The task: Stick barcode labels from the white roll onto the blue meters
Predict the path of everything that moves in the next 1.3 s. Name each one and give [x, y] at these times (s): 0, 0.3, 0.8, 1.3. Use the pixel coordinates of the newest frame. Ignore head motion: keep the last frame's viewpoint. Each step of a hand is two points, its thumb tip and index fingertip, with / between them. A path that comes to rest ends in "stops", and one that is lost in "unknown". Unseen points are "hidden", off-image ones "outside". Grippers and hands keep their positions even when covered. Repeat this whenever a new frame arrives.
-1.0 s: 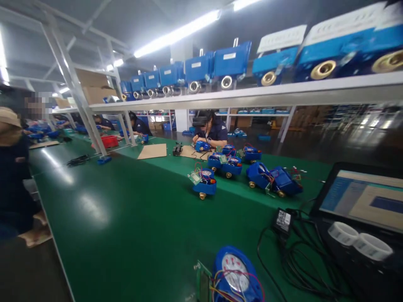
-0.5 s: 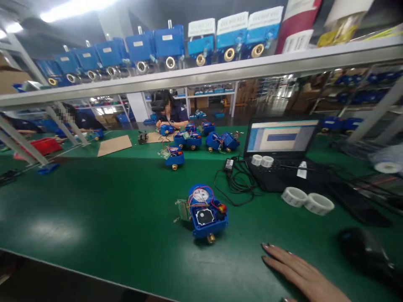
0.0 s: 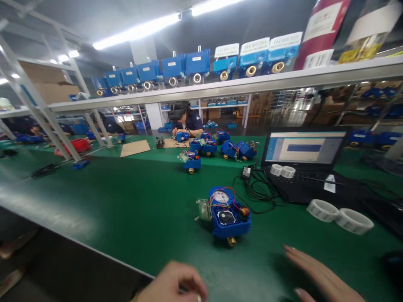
left hand: [199, 277]/[200, 273] [182, 219]/[182, 211] [193, 208]/[192, 199] [206, 199]/[205, 204]
right hand: [297, 286]/[287, 254] [202, 214]/[197, 196] [215, 180]/[215, 189] [220, 186]/[223, 194]

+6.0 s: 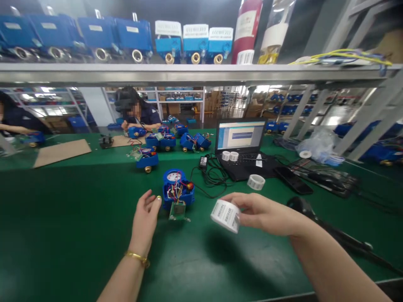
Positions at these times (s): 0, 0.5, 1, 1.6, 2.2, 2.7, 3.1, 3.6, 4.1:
white barcode label roll: [226, 216] [131, 290] [120, 295] [123, 301] [127, 291] [130, 297] [131, 295] [130, 293] [133, 296]
left hand: [159, 197]/[150, 191] [147, 286]/[143, 268] [143, 279]/[150, 258] [145, 282]/[153, 263] [140, 281]/[147, 260] [147, 285]/[157, 264] [150, 278]/[158, 258] [155, 283]/[164, 270] [150, 274]/[160, 252]
right hand: [237, 221]/[227, 222] [165, 270]/[161, 271] [166, 271]/[163, 273] [167, 273]/[169, 274] [179, 256]/[176, 265] [174, 255]/[178, 271] [173, 273]/[172, 278] [174, 257]/[178, 276] [179, 258]/[180, 243]

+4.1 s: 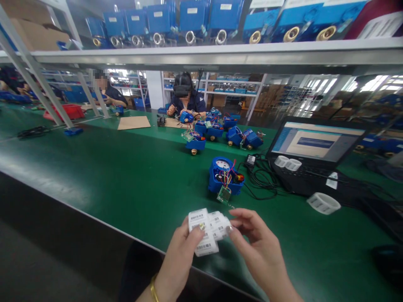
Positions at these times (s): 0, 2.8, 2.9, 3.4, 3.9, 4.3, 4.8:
white barcode label roll: [207, 231] [196, 188] stops
left hand: [204, 226]/[207, 216] [175, 188]/[175, 173] [184, 185]/[201, 175] [229, 166]/[230, 171] [219, 156]/[220, 164] stops
right hand: [228, 227]/[230, 216] [261, 186]/[257, 192] [260, 187]/[255, 193] [261, 190]/[256, 194] [240, 186]/[237, 187] stops

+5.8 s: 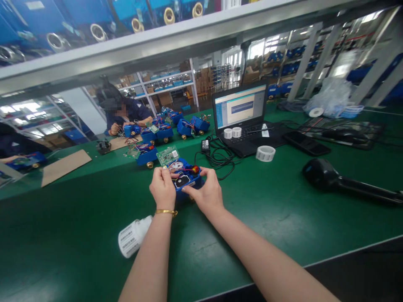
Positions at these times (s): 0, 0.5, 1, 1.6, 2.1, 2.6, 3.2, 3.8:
blue meter with open top and circuit board: [184, 179] [183, 178] [190, 173] [204, 154] stops
blue meter with open top and circuit board: [147, 156] [147, 156] [147, 156] [147, 156] [146, 157] [156, 167] [172, 187] [170, 185]
left hand: [165, 168]/[169, 174] [163, 175]/[172, 179] [182, 172]/[188, 177] [184, 152]/[190, 159] [137, 156]/[137, 159] [149, 167]/[150, 170] [179, 181]/[173, 178] [162, 212]/[143, 197]
right hand: [187, 186]/[199, 176] [210, 180]/[203, 171] [223, 167]/[222, 163] [233, 164]/[234, 166] unknown

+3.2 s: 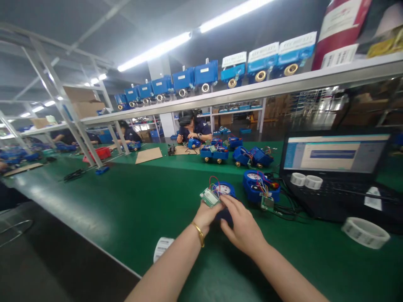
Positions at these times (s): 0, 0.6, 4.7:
white barcode label roll: [163, 249] [163, 249] [228, 254]
left hand: [229, 199]/[222, 193] [209, 217]/[197, 197] [220, 274]/[224, 271]
right hand: [226, 214]/[219, 194] [223, 189]/[221, 198] unknown

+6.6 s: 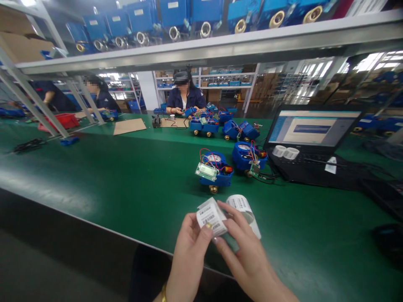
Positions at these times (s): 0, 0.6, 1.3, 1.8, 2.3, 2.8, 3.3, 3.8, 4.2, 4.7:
white barcode label roll: [211, 218] [203, 224] [201, 214] [200, 215] [203, 220] [205, 216] [203, 221] [204, 219] [203, 222] [202, 225]
left hand: [204, 220]/[204, 215] [200, 225]/[201, 223] [190, 216]/[191, 212] [191, 219]/[191, 210] [198, 223]/[196, 209] [194, 218]/[193, 206] [199, 223]/[201, 211] [196, 220]/[195, 211] [197, 221]/[195, 210] [199, 219]/[203, 215]
right hand: [221, 235]/[215, 225] [224, 219]/[220, 214] [218, 223]/[212, 228] [219, 226]/[219, 234] [219, 227]/[219, 234] [224, 223]/[221, 231] [220, 225]/[216, 233] [225, 222]/[223, 230] [223, 227]/[222, 236] [217, 233]/[213, 233]

